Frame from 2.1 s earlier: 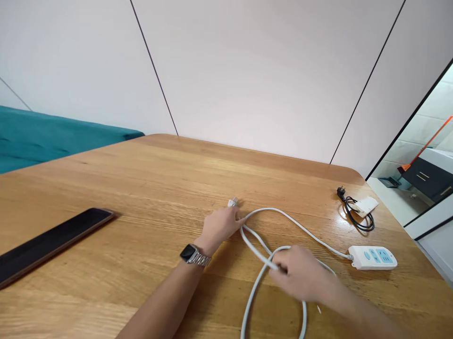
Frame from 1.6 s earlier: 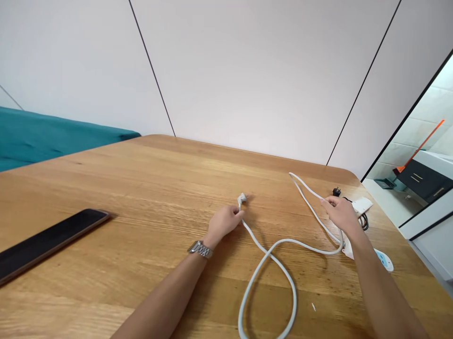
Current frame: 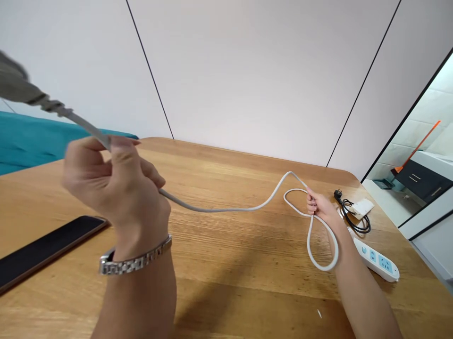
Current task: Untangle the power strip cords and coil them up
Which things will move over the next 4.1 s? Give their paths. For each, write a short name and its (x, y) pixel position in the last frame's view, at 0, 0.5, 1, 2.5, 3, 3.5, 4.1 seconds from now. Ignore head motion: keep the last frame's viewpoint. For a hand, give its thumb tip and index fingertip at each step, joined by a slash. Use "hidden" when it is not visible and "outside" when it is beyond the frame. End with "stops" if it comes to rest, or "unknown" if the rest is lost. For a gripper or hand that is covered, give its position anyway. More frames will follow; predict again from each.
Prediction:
white power strip with cord: (290, 175) (302, 225) (301, 223) (288, 206) (252, 248) (257, 234) (289, 192)
left hand: (127, 136)/(150, 149) (264, 170)/(263, 186) (244, 163)/(251, 178) (262, 168)/(255, 188) unknown
right hand: (303, 184)/(309, 199) (300, 182)/(303, 197) (289, 191)/(290, 200) (255, 218)/(261, 229) (257, 243)/(261, 239) (280, 218)/(287, 224) (308, 178)/(308, 192)

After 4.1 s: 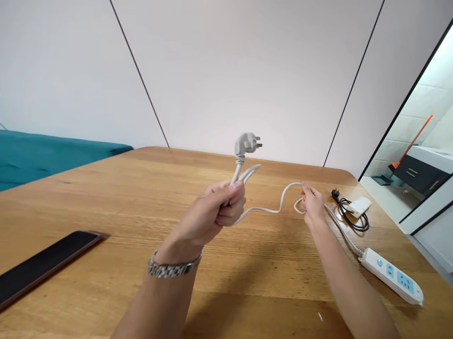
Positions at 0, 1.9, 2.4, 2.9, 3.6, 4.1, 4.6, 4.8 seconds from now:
white power strip with cord: (285, 195) (253, 237) (283, 184) (293, 182) (274, 203) (278, 201) (269, 204) (285, 198)
right hand: (304, 180)/(304, 193) (275, 242)/(280, 249) (282, 194)/(286, 203) (296, 184)/(301, 194) (277, 195)/(282, 205) (279, 197)/(283, 207) (284, 202)/(286, 208) (287, 200)/(290, 207)

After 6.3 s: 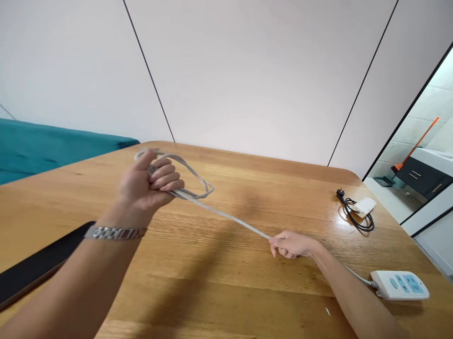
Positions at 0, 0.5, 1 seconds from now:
white power strip with cord: (241, 222) (252, 202) (284, 202)
left hand: (148, 149)/(150, 168) (180, 183)/(163, 217) (269, 175)/(276, 198)
right hand: (268, 238)/(277, 255) (291, 202)/(296, 212) (283, 200)/(282, 209)

